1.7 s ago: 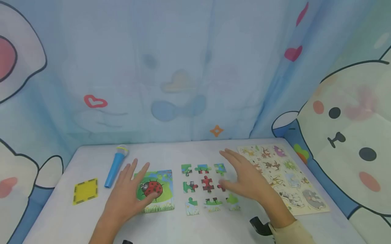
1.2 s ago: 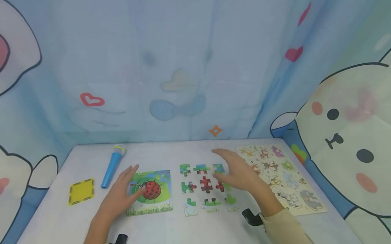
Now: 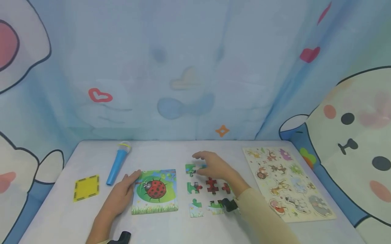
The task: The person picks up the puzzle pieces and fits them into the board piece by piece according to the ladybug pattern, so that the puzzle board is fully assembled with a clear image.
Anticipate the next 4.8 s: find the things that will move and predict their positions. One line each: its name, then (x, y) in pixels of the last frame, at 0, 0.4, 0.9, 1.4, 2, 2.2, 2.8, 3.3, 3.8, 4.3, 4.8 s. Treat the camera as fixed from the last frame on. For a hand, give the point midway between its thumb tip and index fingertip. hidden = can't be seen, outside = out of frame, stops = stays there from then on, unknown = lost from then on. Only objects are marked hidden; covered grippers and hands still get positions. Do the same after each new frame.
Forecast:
green corner puzzle piece with ladybug antenna: (191, 169) (190, 169) (190, 169) (188, 167) (166, 171) (155, 175) (147, 177) stops
right hand: (205, 162) (203, 166) (203, 168) (199, 166) (180, 169) (172, 172) (161, 177) (158, 178) (160, 177) (178, 166) (203, 160)

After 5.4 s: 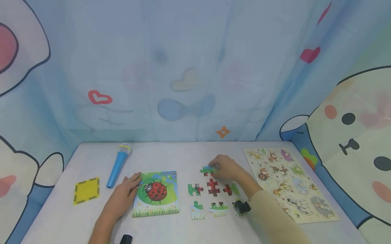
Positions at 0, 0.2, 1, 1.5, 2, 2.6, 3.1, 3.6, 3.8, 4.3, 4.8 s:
blue-green edge puzzle piece with red tab: (208, 170) (208, 170) (200, 165) (180, 167) (161, 175) (157, 177) stops
right hand: (221, 168) (221, 169) (212, 164) (194, 167) (175, 175) (171, 179) stops

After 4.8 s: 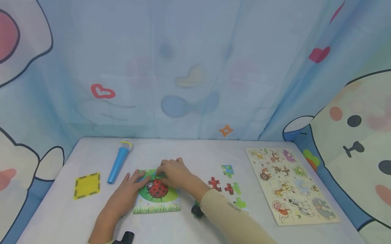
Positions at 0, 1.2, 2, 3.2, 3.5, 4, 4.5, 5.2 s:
blue corner puzzle piece with green leaves: (228, 170) hidden (228, 170) (202, 165) (192, 167) (177, 173) (172, 174) (170, 174)
right hand: (170, 177) (216, 158) (240, 169) (214, 164) (205, 165) (190, 171) (182, 174) (181, 177)

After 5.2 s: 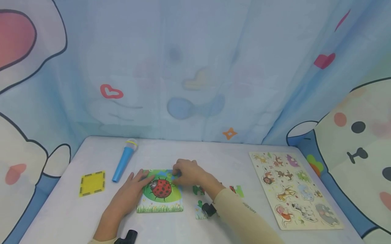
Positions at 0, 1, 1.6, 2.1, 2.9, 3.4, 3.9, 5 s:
green edge puzzle piece with ladybug face: (198, 190) (198, 190) (199, 189) (198, 187) (179, 182) (161, 186) (153, 187) (150, 189)
right hand: (184, 178) (199, 173) (211, 186) (213, 185) (192, 183) (174, 186) (166, 188) (164, 187)

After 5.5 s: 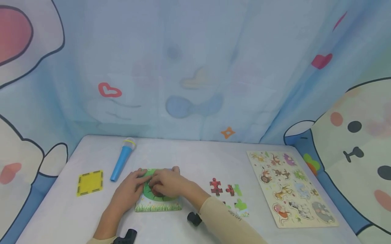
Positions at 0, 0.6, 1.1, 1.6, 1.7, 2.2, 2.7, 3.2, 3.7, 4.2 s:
red black-spotted center puzzle piece: (216, 186) (216, 186) (216, 186) (216, 186) (217, 187) (217, 187) (217, 181) (197, 179) (175, 182) (161, 186)
right hand: (164, 184) (182, 177) (207, 172) (223, 179) (225, 181) (227, 184) (226, 179) (208, 177) (186, 181) (175, 185)

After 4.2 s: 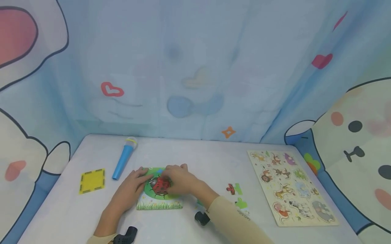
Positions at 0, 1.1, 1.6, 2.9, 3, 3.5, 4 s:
right hand: (175, 184) (174, 185) (175, 185) (218, 172) (224, 173) (245, 184) (249, 186)

